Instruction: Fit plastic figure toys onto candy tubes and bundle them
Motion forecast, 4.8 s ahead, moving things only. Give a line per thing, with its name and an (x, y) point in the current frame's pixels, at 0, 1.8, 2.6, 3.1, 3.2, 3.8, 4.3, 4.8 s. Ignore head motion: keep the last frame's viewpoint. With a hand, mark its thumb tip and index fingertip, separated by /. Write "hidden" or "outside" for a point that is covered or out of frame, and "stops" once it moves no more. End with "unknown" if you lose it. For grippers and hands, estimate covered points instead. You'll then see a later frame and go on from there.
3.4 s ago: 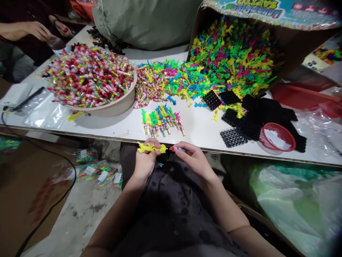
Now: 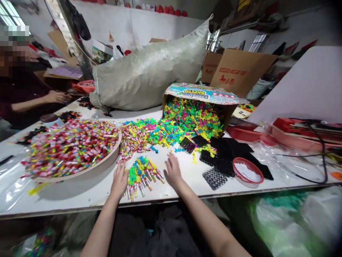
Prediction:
yellow plastic figure: hidden (131, 198) (129, 206) (132, 205) (132, 205) (150, 209) (154, 212) (156, 212)
candy tube with red cap: hidden hidden (160, 195) (166, 193) (168, 194) (172, 196) (173, 196) (175, 198)
left hand: (128, 169)/(126, 160) (134, 195)/(138, 194) (139, 206)/(133, 198) (141, 206)/(138, 204) (143, 206)/(141, 206) (147, 216)/(152, 209) (148, 220)/(154, 212) (151, 220)/(156, 212)
right hand: (169, 163)/(169, 155) (150, 152)/(149, 153) (154, 198)/(156, 192) (163, 193)/(162, 191) (165, 194)/(163, 192) (168, 197)/(166, 194) (168, 199)/(167, 196) (169, 202)/(168, 198)

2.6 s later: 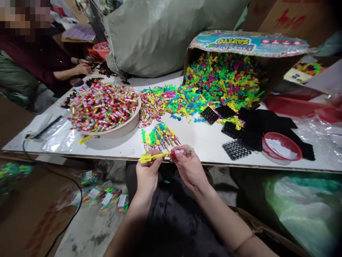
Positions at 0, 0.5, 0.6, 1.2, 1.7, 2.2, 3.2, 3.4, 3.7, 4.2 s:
yellow plastic figure: (153, 156) (155, 157) (155, 157) (172, 161) (175, 164) (178, 164) (186, 144) (187, 132) (173, 129) (173, 129)
candy tube with red cap: (182, 151) (188, 151) (190, 152) (194, 153) (195, 154) (196, 157) (203, 143) (197, 142) (179, 139) hidden
bunch of assembled figure candy tubes: (159, 137) (159, 137) (159, 137) (159, 137) (159, 137) (159, 137) (160, 138) (160, 139) (164, 139) (166, 139)
left hand: (162, 157)/(156, 152) (163, 158)/(160, 157) (165, 159)/(163, 159) (169, 167)/(174, 162) (170, 170)/(175, 165) (173, 170)/(177, 165) (162, 156)/(160, 142) (145, 142)/(141, 133) (148, 136)/(143, 131) (150, 134)/(147, 129)
right hand: (177, 153)/(178, 149) (185, 150)/(183, 149) (187, 151)/(185, 150) (190, 154)/(188, 152) (190, 156)/(188, 154) (190, 159)/(189, 156) (196, 144)/(196, 142) (194, 141)/(191, 138) (183, 139)/(182, 132) (179, 136)/(179, 129)

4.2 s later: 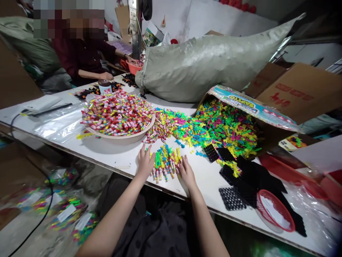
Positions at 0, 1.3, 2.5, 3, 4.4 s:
blue plastic figure: hidden hidden (155, 181) (157, 184) (187, 159)
candy tube with red cap: hidden (175, 162) (183, 194) (187, 194) (195, 174)
left hand: (154, 153)/(152, 146) (166, 167)/(168, 168) (168, 187)/(162, 182) (171, 190)/(164, 188) (153, 166)/(151, 156)
right hand: (181, 163)/(181, 156) (177, 155)/(174, 154) (178, 195)/(179, 190) (182, 195)/(180, 190) (192, 173)/(191, 168)

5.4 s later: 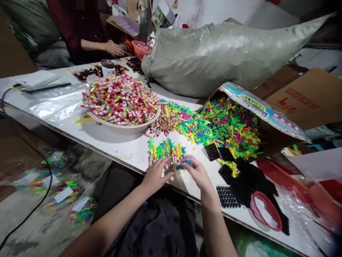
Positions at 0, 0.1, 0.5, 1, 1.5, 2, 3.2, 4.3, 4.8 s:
blue plastic figure: (183, 165) (174, 164) (146, 158) (145, 162) (153, 172) (149, 178) (153, 191) (153, 187) (194, 160)
candy tube with red cap: hidden hidden (148, 132) (155, 135) (180, 173) (185, 193) (187, 194) (186, 193) (202, 176)
left hand: (169, 170)/(169, 161) (170, 171)/(170, 170) (148, 164)/(147, 167) (141, 166)/(140, 168) (156, 181)/(153, 178) (168, 190)/(161, 181) (175, 194)/(171, 193) (172, 191)/(169, 191) (158, 163)/(155, 145)
right hand: (185, 164)/(183, 162) (172, 167)/(170, 163) (148, 134)/(149, 133) (153, 138)/(152, 136) (179, 174)/(178, 172) (186, 196)/(186, 190) (193, 196)/(190, 192) (185, 194)/(186, 191) (201, 174)/(201, 171)

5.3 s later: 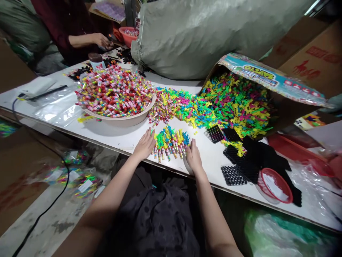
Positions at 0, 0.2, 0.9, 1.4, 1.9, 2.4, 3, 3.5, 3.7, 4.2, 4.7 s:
yellow plastic figure: hidden hidden hidden (190, 120) (201, 122) (160, 158) (164, 167) (167, 167) (168, 168) (166, 165) (167, 164)
candy tube with red cap: hidden hidden (168, 120) (184, 124) (205, 129) (186, 164) (186, 171) (190, 174) (190, 175) (186, 172) (186, 173)
left hand: (155, 141)/(155, 131) (154, 140)/(154, 130) (148, 138)/(148, 126) (148, 139)/(148, 127) (148, 140)/(150, 132) (167, 158)/(169, 156) (170, 169)/(170, 164) (174, 170)/(173, 166) (174, 170)/(173, 167) (171, 167)/(171, 164) (173, 170)/(172, 163)
right hand: (187, 147)/(193, 139) (190, 143)/(193, 136) (171, 119)/(172, 119) (191, 121)/(195, 121) (204, 123)/(207, 129) (181, 166)/(184, 160) (183, 173)/(182, 167) (186, 175)/(183, 170) (186, 177)/(183, 171) (183, 174)/(180, 168) (182, 174)/(180, 168)

